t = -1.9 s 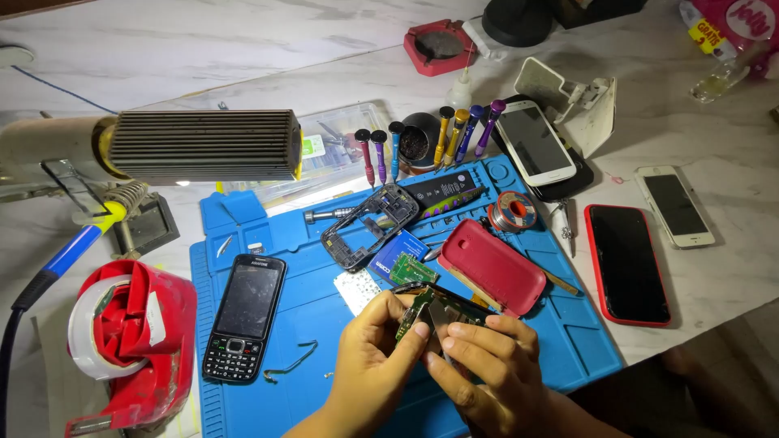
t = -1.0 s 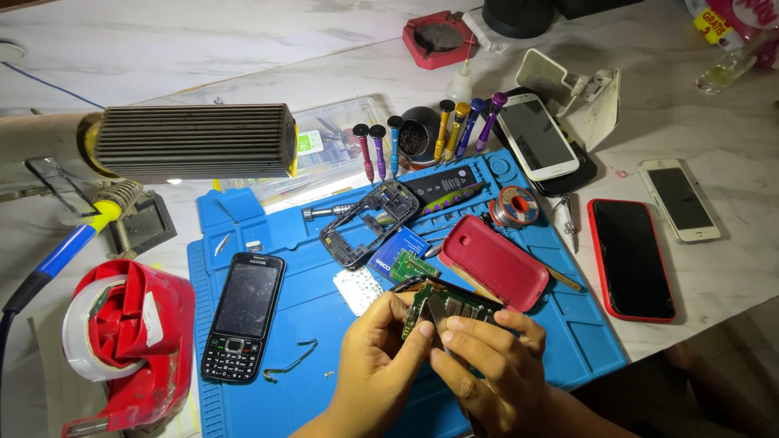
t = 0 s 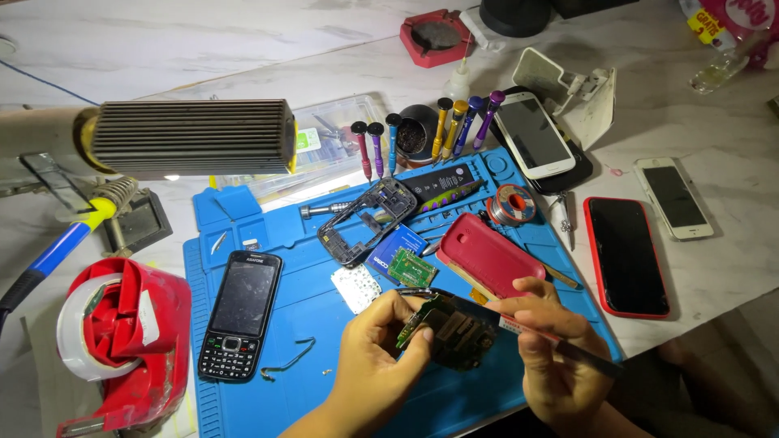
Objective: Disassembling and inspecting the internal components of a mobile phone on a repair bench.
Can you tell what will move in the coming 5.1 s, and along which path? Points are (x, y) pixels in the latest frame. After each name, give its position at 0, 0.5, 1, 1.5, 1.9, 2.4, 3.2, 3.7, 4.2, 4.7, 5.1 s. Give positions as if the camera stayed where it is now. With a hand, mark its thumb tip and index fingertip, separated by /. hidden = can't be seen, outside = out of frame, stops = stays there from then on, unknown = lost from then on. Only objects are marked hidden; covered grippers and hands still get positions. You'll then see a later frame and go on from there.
large green phone motherboard: (447, 333) (446, 334) (445, 335) (434, 330) (425, 328) (444, 335) (444, 312) (442, 333) (431, 332) (423, 326) (424, 333)
black phone screen assembly: (460, 303) (460, 302) (458, 303) (458, 298) (465, 299) (442, 289) (433, 274) (438, 288) (432, 290) (427, 270) (439, 275)
flat metal pry tool with label: (536, 337) (536, 327) (537, 336) (466, 339) (447, 326) (517, 312) (506, 298) (487, 327) (485, 326) (475, 323) (473, 329)
left hand: (428, 333)/(410, 338) (427, 330)/(407, 337) (427, 331)/(405, 338) (429, 329)/(401, 340) (443, 336)/(414, 351) (420, 323)/(394, 327) (412, 302)/(390, 313) (417, 323)/(393, 326) (408, 322)/(381, 328) (399, 318)/(377, 333) (402, 322)/(385, 335)
right hand: (529, 336)/(521, 323) (526, 327)/(517, 316) (526, 336)/(516, 325) (487, 378)/(478, 367) (454, 355)/(449, 359) (508, 315)/(522, 311) (525, 312)/(515, 292) (492, 345)/(490, 313) (490, 343)/(481, 315) (472, 340)/(474, 308) (467, 346)/(478, 311)

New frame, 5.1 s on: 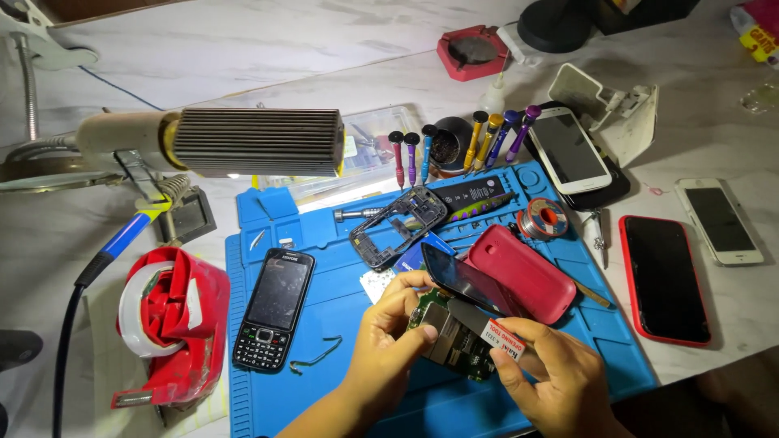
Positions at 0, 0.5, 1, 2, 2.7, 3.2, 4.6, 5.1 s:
black phone screen assembly: (470, 282) (480, 283) (478, 298) (483, 282) (494, 279) (490, 278) (485, 277) (489, 325)
flat metal pry tool with label: (502, 338) (500, 338) (500, 337) (508, 340) (509, 342) (508, 338) (505, 332) (498, 314)
left hand: (433, 324)/(415, 337) (442, 327)/(444, 334) (443, 331)/(423, 345) (452, 346)/(423, 354) (448, 331)/(425, 357) (449, 330)/(418, 354) (445, 320)/(422, 341) (449, 325)/(417, 339)
right hand: (494, 355)/(507, 322) (491, 348)/(505, 326) (493, 351)/(506, 326) (504, 348)/(500, 336) (497, 353)/(519, 332) (500, 348)/(515, 328) (502, 343)/(499, 331) (512, 337)/(504, 316)

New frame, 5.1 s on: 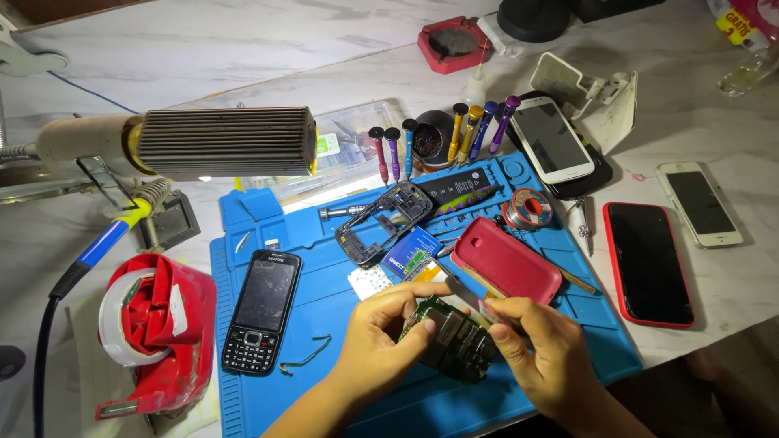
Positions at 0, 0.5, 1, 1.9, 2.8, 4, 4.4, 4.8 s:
large green phone motherboard: (449, 338) (436, 320) (429, 324) (415, 323) (437, 319) (499, 370) (460, 351) (437, 315)
black phone screen assembly: (470, 319) (470, 332) (456, 332) (456, 332) hidden (521, 284) (546, 287) (540, 261)
flat metal pry tool with label: (482, 307) (490, 295) (477, 303) (484, 298) (506, 342) (615, 369) (551, 420) (520, 369)
left hand: (432, 320)/(401, 335) (420, 291)/(413, 287) (402, 277)/(406, 268) (396, 274)/(401, 267) (398, 274)/(403, 264) (458, 338)/(473, 312) (446, 314)/(447, 275) (417, 289)/(412, 272)
right hand: (496, 329)/(489, 308) (491, 307)/(495, 293) (473, 316)/(482, 297) (495, 311)/(484, 293) (487, 361)/(493, 345) (541, 350)/(596, 357) (516, 355)/(534, 375) (523, 326)/(519, 333)

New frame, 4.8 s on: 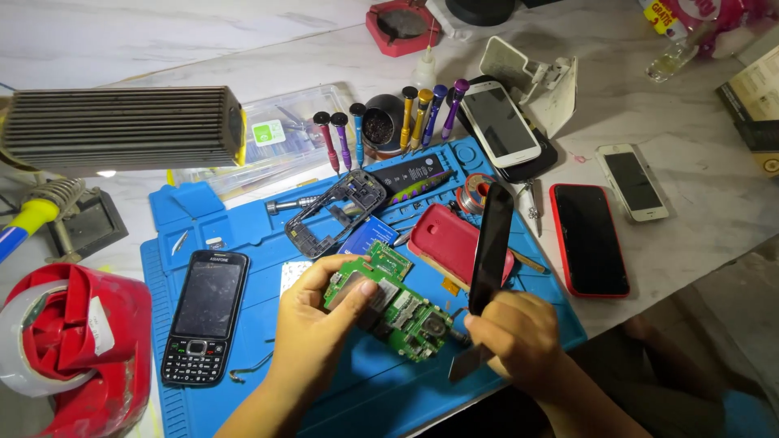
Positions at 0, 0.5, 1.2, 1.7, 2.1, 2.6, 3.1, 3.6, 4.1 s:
large green phone motherboard: (392, 310) (421, 353) (433, 364) (419, 341) (412, 318) (390, 307) (388, 299) (381, 288) (384, 293)
black phone screen assembly: (491, 249) (477, 255) (439, 280) (412, 285) (415, 271) (410, 300) (426, 298) (426, 287) (426, 287)
flat metal pry tool with label: (475, 358) (551, 359) (535, 356) (503, 306) (483, 320) (442, 322) (466, 328) (461, 324) (460, 331)
left hand: (370, 284)/(365, 267) (415, 357)/(420, 342) (413, 332)/(423, 328) (405, 319)/(401, 310) (353, 284)/(374, 253) (407, 322)/(412, 271) (391, 294)/(405, 283) (384, 285)/(393, 278) (384, 288)/(392, 279)
right hand: (477, 314)/(473, 322) (498, 316)/(536, 329) (471, 340)/(507, 331) (456, 320)/(471, 305) (441, 336)/(455, 295) (421, 343)/(426, 290) (472, 341)/(457, 308) (470, 332)/(455, 306) (461, 333)/(452, 314)

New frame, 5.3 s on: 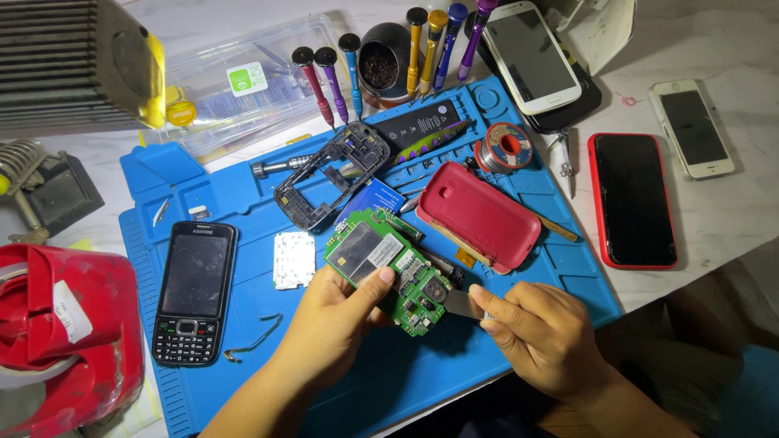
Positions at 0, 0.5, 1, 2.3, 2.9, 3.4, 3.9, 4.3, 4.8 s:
large green phone motherboard: (388, 274) (387, 278) (385, 281) (394, 286) (390, 282) (390, 279) (401, 266) (429, 295) (525, 231)
flat metal pry tool with label: (480, 309) (480, 321) (474, 324) (478, 325) (478, 338) (486, 282) (476, 282) stops
left hand: (390, 270)/(398, 250) (389, 280)/(400, 261) (392, 279)/(362, 317) (397, 283)/(408, 265) (393, 279)/(403, 261) (391, 281)/(410, 279) (393, 309)/(401, 254) (390, 342)/(428, 294) (365, 330)/(412, 268)
right hand: (489, 317)/(475, 290) (490, 327)/(472, 301) (482, 332)/(469, 304) (478, 323)/(466, 315) (480, 342)/(463, 325) (490, 301)/(483, 265) (470, 322)/(486, 279) (422, 329)/(447, 269) (505, 277)/(569, 211)

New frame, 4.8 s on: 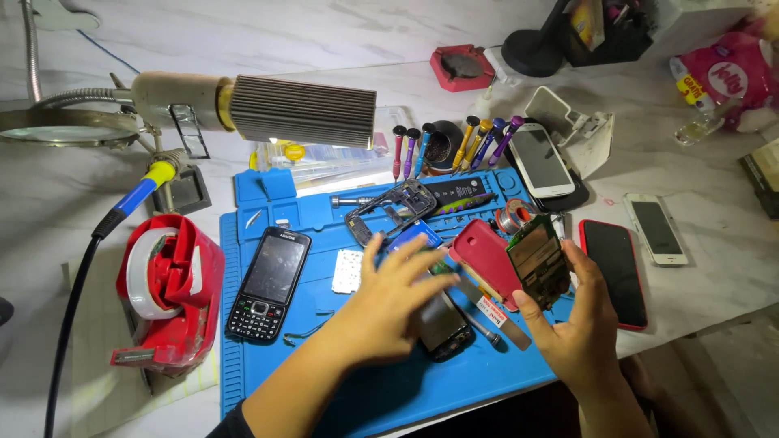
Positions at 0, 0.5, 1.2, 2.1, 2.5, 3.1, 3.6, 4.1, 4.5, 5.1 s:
large green phone motherboard: (539, 262) (534, 263) (412, 394) (460, 313) (491, 285) (479, 297) (450, 319) (431, 334) (447, 315) (431, 278)
black phone screen assembly: (441, 324) (436, 320) (397, 267) (400, 270) (432, 300) (430, 311) (430, 319) stops
silver precision screwdriver: (480, 327) (480, 327) (480, 327) (473, 270) (478, 263) (489, 246) stops
left hand: (408, 329)/(458, 278) (440, 336)/(453, 289) (386, 244)/(391, 239) (372, 244)/(385, 216) (403, 271)/(416, 247) (406, 270)/(410, 259) (394, 272)/(424, 257) (442, 310)/(451, 312) (442, 329)/(455, 270) (430, 301)/(425, 235)
right hand: (523, 296)/(570, 249) (516, 296)/(561, 250) (423, 421)/(408, 371) (459, 345)/(467, 290) (484, 319)/(505, 269) (471, 328)/(493, 280) (460, 349)/(464, 306) (457, 324)/(444, 315) (460, 311)/(470, 275) (492, 288)/(498, 266)

